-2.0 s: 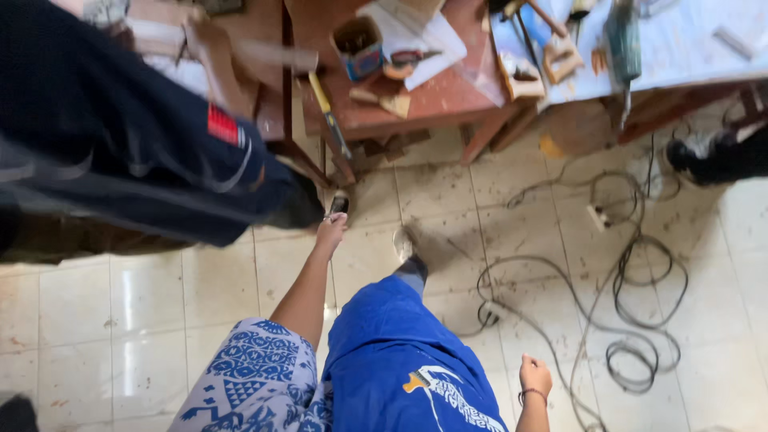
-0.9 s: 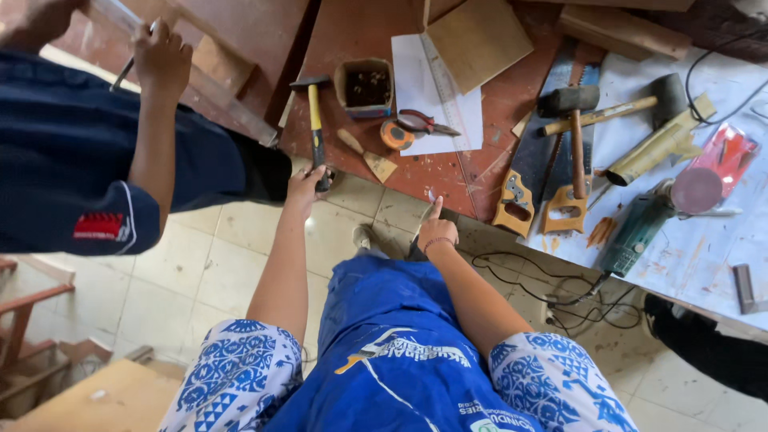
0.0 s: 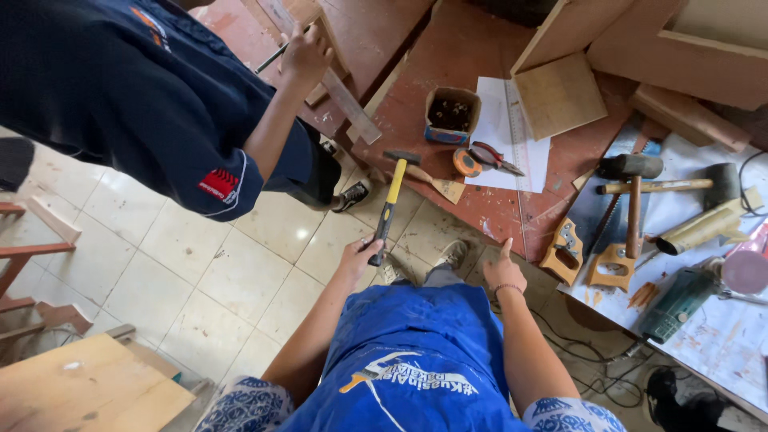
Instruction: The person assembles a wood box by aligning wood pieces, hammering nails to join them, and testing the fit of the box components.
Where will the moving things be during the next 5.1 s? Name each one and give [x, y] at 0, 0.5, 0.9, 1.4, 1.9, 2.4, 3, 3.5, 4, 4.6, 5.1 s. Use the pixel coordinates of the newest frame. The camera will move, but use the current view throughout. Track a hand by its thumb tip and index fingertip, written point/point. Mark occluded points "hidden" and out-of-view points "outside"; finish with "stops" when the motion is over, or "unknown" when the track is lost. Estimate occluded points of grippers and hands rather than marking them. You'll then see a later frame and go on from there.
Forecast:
hammer with yellow and black handle: [391, 202] [389, 201] [394, 177] [395, 168] [399, 181] [398, 185] [395, 199] [392, 195] [396, 198] [397, 193] [405, 179]
left hand: [387, 240]/[382, 234] [381, 246]/[378, 237] [387, 228]/[382, 222] [396, 223]/[397, 223] [401, 233]/[400, 232] [407, 236]/[406, 236] [404, 249]/[398, 245] [403, 245]/[395, 241] [403, 248]/[394, 244] [405, 241]/[394, 238] [409, 232]/[402, 229]
right hand: [487, 262]/[510, 241] [494, 218]/[506, 223] [453, 111]/[446, 107] [448, 116]/[449, 122] [448, 114]/[439, 114] [452, 111]/[444, 107] [442, 116]/[435, 108] [444, 112]/[433, 108] [444, 116]/[437, 108] [450, 114]/[444, 99] [448, 110]/[449, 92]

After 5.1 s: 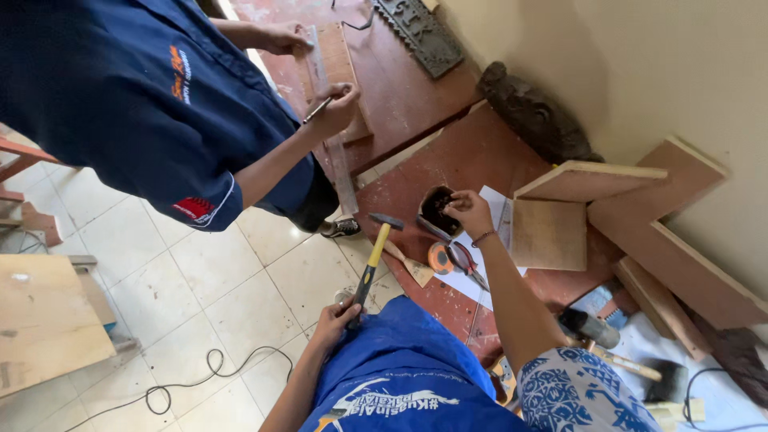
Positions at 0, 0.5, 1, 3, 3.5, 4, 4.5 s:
left hand: [361, 306]/[359, 298] [372, 301]/[370, 291] [385, 305]/[379, 298] [373, 286]/[370, 304] [369, 291]/[370, 297] [367, 291]/[369, 295] [375, 289]/[374, 294]
right hand: [445, 210]/[452, 194] [454, 207]/[463, 194] [462, 202]/[458, 193] [462, 195]/[445, 196] [461, 200]/[443, 200] [457, 204]/[442, 203] [470, 199]/[458, 198]

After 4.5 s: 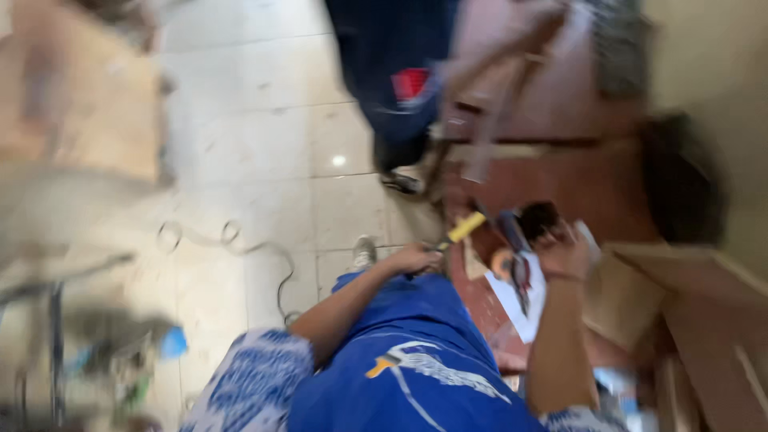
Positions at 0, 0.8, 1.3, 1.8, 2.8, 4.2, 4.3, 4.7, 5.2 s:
hammer with yellow and black handle: [456, 234] [469, 232] [478, 225] [470, 228] [466, 228] [471, 220] [470, 220] [467, 219] [463, 232]
left hand: [440, 255]/[433, 258] [460, 264]/[445, 262] [467, 259]/[453, 255] [458, 262]/[447, 259] [454, 263]/[441, 268] [455, 261]/[438, 273] [455, 262]/[435, 276] [451, 263]/[434, 271] [452, 268]/[431, 274]
right hand: [578, 225]/[564, 217] [533, 231]/[533, 230] [538, 231]/[536, 230] [541, 222]/[540, 218] [530, 222]/[526, 219] [532, 219]/[526, 211] [536, 221]/[528, 212] [539, 214]/[537, 210] [533, 216]/[529, 212]

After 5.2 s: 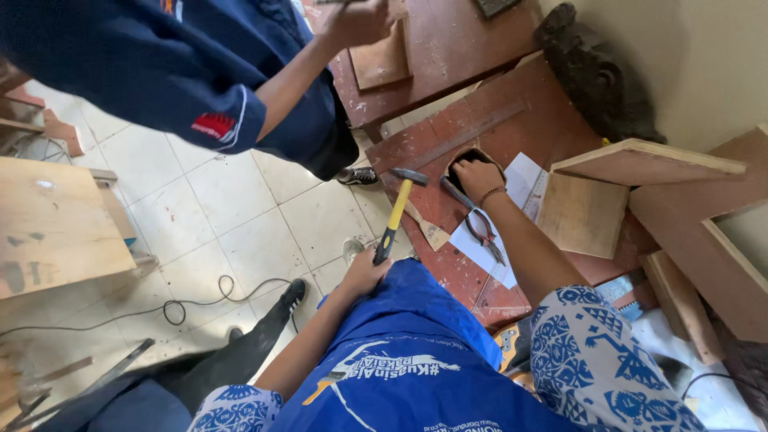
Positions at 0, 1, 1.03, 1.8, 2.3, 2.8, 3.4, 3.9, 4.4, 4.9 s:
hammer with yellow and black handle: [395, 220] [396, 215] [399, 213] [405, 215] [407, 219] [396, 218] [302, 265] [180, 263] [58, 264] outside
small bunch of dark nails: hidden hidden hidden [475, 176] [476, 176] [482, 178] [359, 231] [161, 208] [3, 188] outside
left hand: [397, 259]/[382, 272] [396, 255]/[387, 267] [395, 254]/[388, 263] [398, 258]/[391, 249] [399, 259]/[390, 260] [392, 257]/[379, 263] [296, 305]/[290, 307] [197, 292]/[203, 299] [85, 278]/[91, 279] outside
right hand: [462, 174]/[458, 171] [464, 177]/[460, 173] [465, 178]/[462, 174] [471, 181]/[474, 171] [480, 178]/[476, 170] [488, 177]/[481, 172] [361, 234]/[364, 211] [168, 209]/[159, 208] [9, 185]/[2, 187] outside

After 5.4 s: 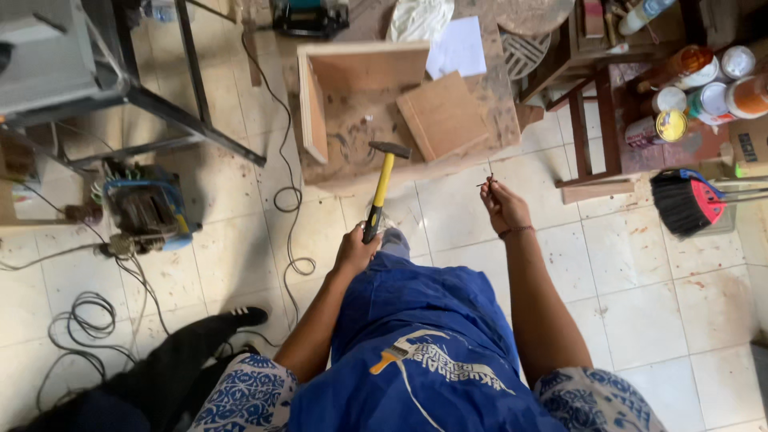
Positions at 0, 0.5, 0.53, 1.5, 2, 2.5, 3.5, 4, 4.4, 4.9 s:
hammer with yellow and black handle: [379, 196] [369, 165] [369, 164] [383, 156] [384, 145] [383, 152] [373, 132] [373, 132] [387, 151] [370, 157]
small bunch of dark nails: [488, 180] [481, 94] stops
left hand: [379, 237]/[373, 233] [374, 199]/[367, 200] [375, 197]/[368, 199] [405, 180]/[401, 189] [411, 163]/[398, 175] [409, 173]/[393, 182] [328, 107]/[331, 109] [366, 132]/[366, 139] [406, 173]/[402, 183] [381, 184]/[372, 196]
right hand: [494, 184]/[490, 177] [477, 95]/[479, 87] [478, 96]/[480, 87] [509, 110]/[523, 101] [512, 109]/[519, 95] [485, 91]/[483, 82] [435, 144]/[444, 146] [410, 170]/[413, 165] [441, 178]/[448, 180] [461, 188]/[465, 186]

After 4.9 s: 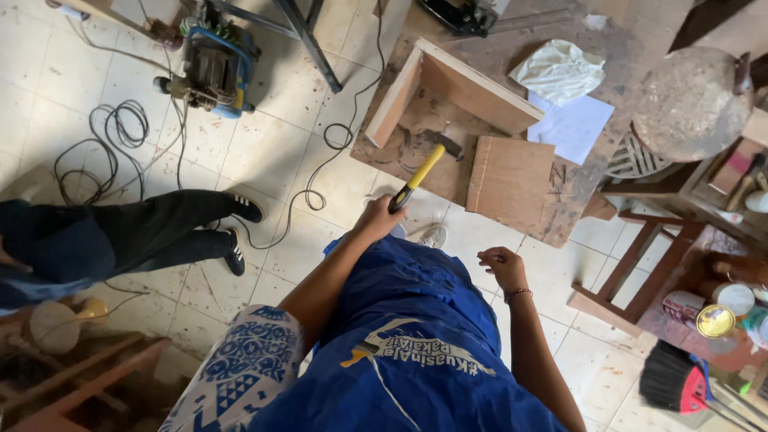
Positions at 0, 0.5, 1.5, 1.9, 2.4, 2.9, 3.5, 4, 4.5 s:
hammer with yellow and black handle: [416, 180] [390, 214] [416, 7] [453, 42] [449, 47] [438, 48] stops
L-shaped joined plywood boards: [452, 85] [452, 85] [452, 85] [452, 85] [452, 85] [456, 71] [456, 81] [461, 64] [472, 67]
left hand: [408, 211]/[396, 213] [358, 234]/[351, 229] [375, 11]/[372, 11] [426, 33]/[410, 36] [417, 36]/[420, 24] [415, 77]/[395, 67] [409, 82]/[400, 78] [401, 74]/[401, 39] [412, 89]/[411, 49]
right hand: [478, 254]/[484, 255] [444, 222]/[448, 218] [416, 204]/[424, 208] [445, 209]/[450, 211] [478, 189]/[480, 192] [555, 102]/[552, 120] [518, 117]/[522, 136] [523, 108]/[538, 121] [553, 122]/[553, 133]

